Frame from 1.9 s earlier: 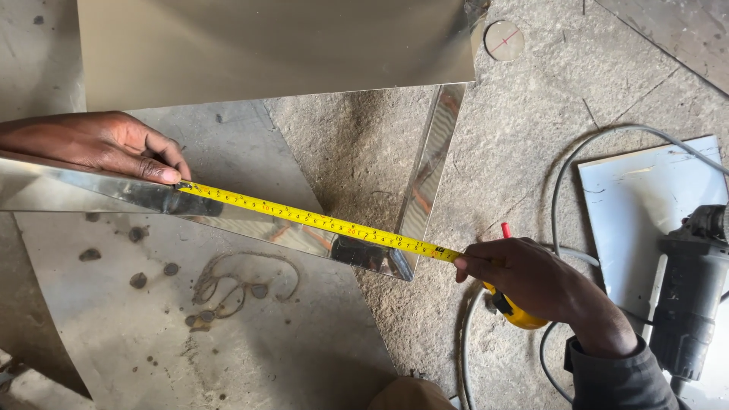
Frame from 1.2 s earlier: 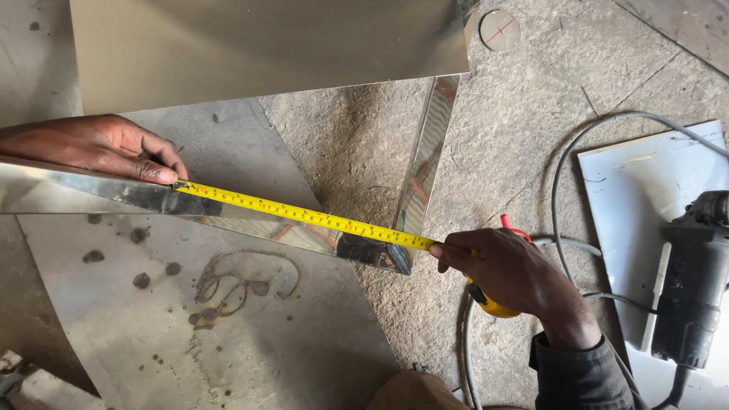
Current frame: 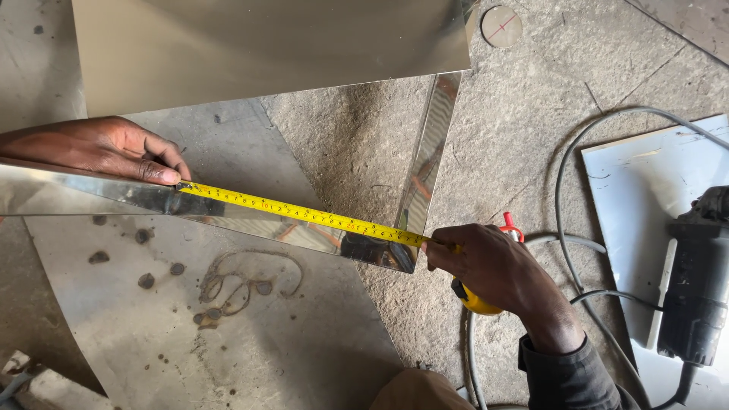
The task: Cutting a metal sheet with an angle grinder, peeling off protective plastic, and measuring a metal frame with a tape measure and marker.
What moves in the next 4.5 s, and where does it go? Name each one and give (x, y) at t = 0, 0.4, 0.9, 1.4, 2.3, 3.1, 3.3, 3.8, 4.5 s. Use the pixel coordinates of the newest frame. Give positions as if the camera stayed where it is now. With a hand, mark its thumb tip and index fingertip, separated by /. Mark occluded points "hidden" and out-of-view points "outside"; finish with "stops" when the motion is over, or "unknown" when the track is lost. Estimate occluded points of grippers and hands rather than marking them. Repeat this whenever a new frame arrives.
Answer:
yellow tape measure: (476, 297) (476, 300) (478, 299) (473, 300) (475, 298) (478, 298) (478, 298) (478, 299) (490, 307)
left hand: (173, 181)/(188, 194) (168, 182)/(186, 194) (172, 183)/(186, 196) (173, 182)/(186, 195) (174, 182)/(191, 194) (178, 182)/(191, 195) (177, 180)/(190, 194) (172, 183)/(189, 193) (147, 157)/(187, 159)
right hand: (426, 249)/(429, 268) (425, 254)/(427, 273) (424, 255)/(427, 274) (426, 255)/(425, 277) (437, 257)/(458, 266) (431, 253)/(453, 272) (431, 254)/(444, 275) (432, 257)/(455, 272) (419, 274)/(436, 282)

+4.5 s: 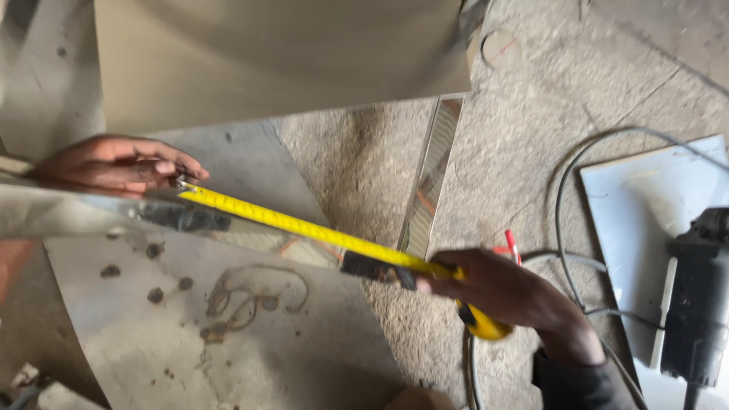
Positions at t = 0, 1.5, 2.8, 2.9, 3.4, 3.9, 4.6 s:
yellow tape measure: (484, 321) (248, 211) (211, 236) (211, 236) (213, 215) (209, 226) (197, 196)
red marker pen: (513, 246) (513, 246) (513, 246) (513, 246) (517, 272) (561, 205) (502, 72)
left hand: (164, 176)/(200, 178) (285, 162)/(291, 177) (264, 174)/(250, 208) (263, 174)/(256, 207) (258, 155)/(279, 176) (253, 166)/(243, 176) (233, 153)/(236, 169)
right hand: (417, 289)/(433, 296) (535, 43)/(493, 64) (553, 184)/(544, 181) (557, 203)/(548, 203) (506, 252)/(516, 248) (538, 199)/(526, 213) (487, 74)/(485, 70)

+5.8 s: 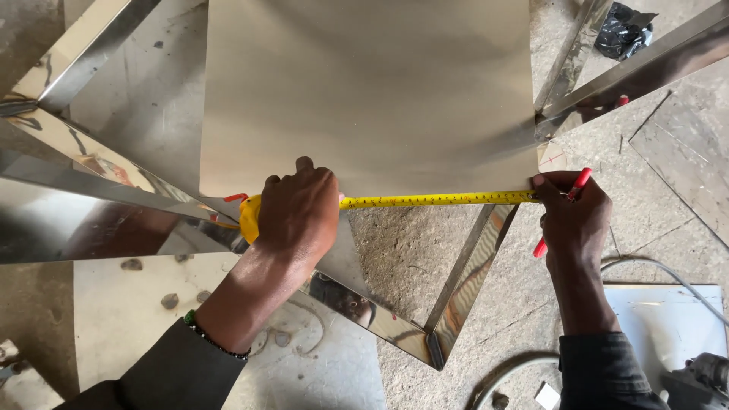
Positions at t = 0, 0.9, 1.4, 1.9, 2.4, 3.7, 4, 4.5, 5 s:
red marker pen: (563, 212) (465, 166) (458, 171) (450, 177) (442, 182) (420, 186) (411, 188) (413, 186) (416, 187)
right hand: (535, 177)/(538, 180) (478, 149)/(458, 166) unknown

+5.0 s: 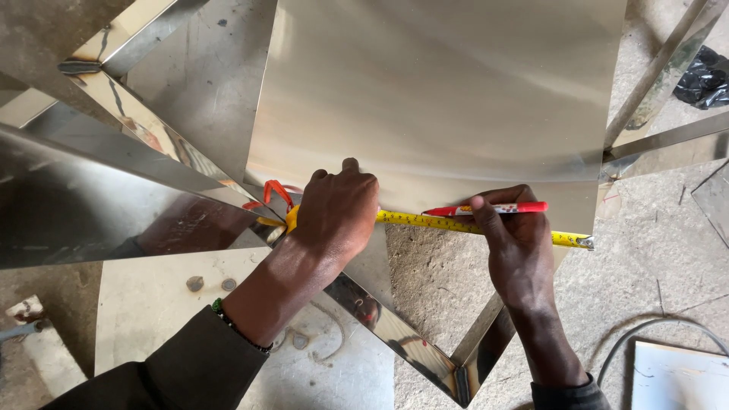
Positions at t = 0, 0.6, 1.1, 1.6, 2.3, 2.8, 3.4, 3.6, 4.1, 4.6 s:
yellow tape measure: (293, 216) (291, 217) (291, 217) (292, 217) (291, 216) (376, 320) (407, 353) (479, 328) (530, 365) (584, 198)
red marker pen: (486, 210) (501, 212) (492, 214) (483, 214) (531, 218) (594, 333) (537, 273) (499, 281) (544, 316) (597, 148)
left hand: (352, 206)/(359, 210) (351, 205)/(358, 209) (349, 209)/(357, 214) (350, 206)/(358, 212) (351, 205)/(357, 213) (487, 245)/(445, 262) (416, 230)/(433, 270) (452, 235)/(468, 244) (465, 236)/(473, 227) (401, 212)/(398, 212)
right hand: (474, 197)/(477, 203) (489, 198)/(490, 205) (479, 199)/(482, 207) (470, 207)/(475, 213) (531, 209)/(517, 202) (639, 319)/(597, 341) (533, 261)/(495, 272) (495, 300)/(447, 290) (539, 353)/(490, 304) (550, 174)/(591, 164)

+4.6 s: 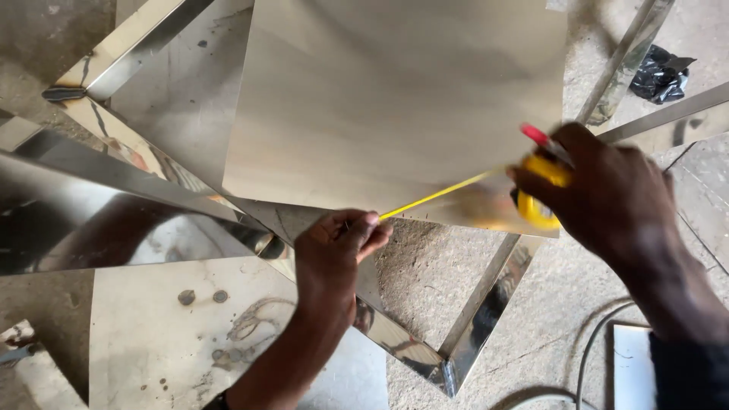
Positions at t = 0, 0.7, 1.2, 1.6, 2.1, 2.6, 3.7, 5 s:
yellow tape measure: (540, 191) (442, 53) (444, 66) stops
red marker pen: (550, 145) (426, 95) (489, 159) (477, 177) (470, 182) stops
left hand: (376, 214)/(373, 214) (397, 213)/(403, 224) (419, 216)/(408, 208) (417, 211)/(408, 207) (416, 210)/(407, 207) stops
right hand: (510, 171)/(547, 159) (435, 88)/(426, 80) (452, 153)/(438, 165) (431, 184)/(434, 180) (427, 189)/(431, 186) (426, 187)/(430, 185) (435, 192)/(438, 187) (431, 186)/(434, 186)

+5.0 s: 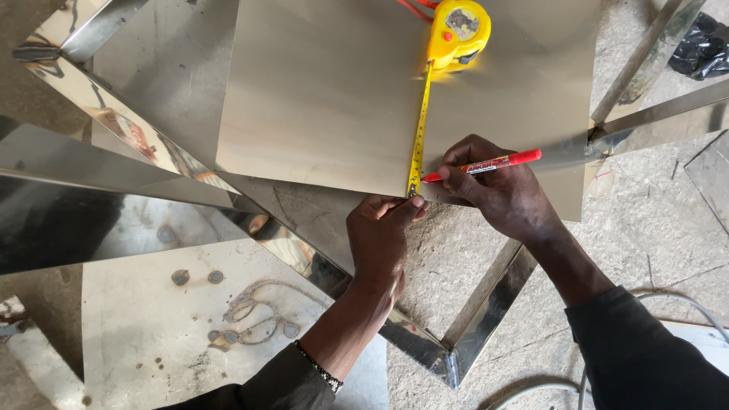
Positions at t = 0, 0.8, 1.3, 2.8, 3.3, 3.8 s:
yellow tape measure: (459, 33) (455, 34) (443, 42) outside hidden hidden
red marker pen: (482, 166) (506, 164) (464, 36) outside hidden hidden
notched stainless steel sheet: (410, 77) (410, 77) (410, 77) outside (591, 132) (484, 296)
left hand: (419, 199)/(412, 198) (420, 200)/(409, 195) (424, 205)/(408, 203) (449, 93)/(401, 153) unknown
right hand: (438, 170)/(441, 170) (463, 148)/(453, 144) (440, 85)/(451, 42) outside/(537, 394) unknown

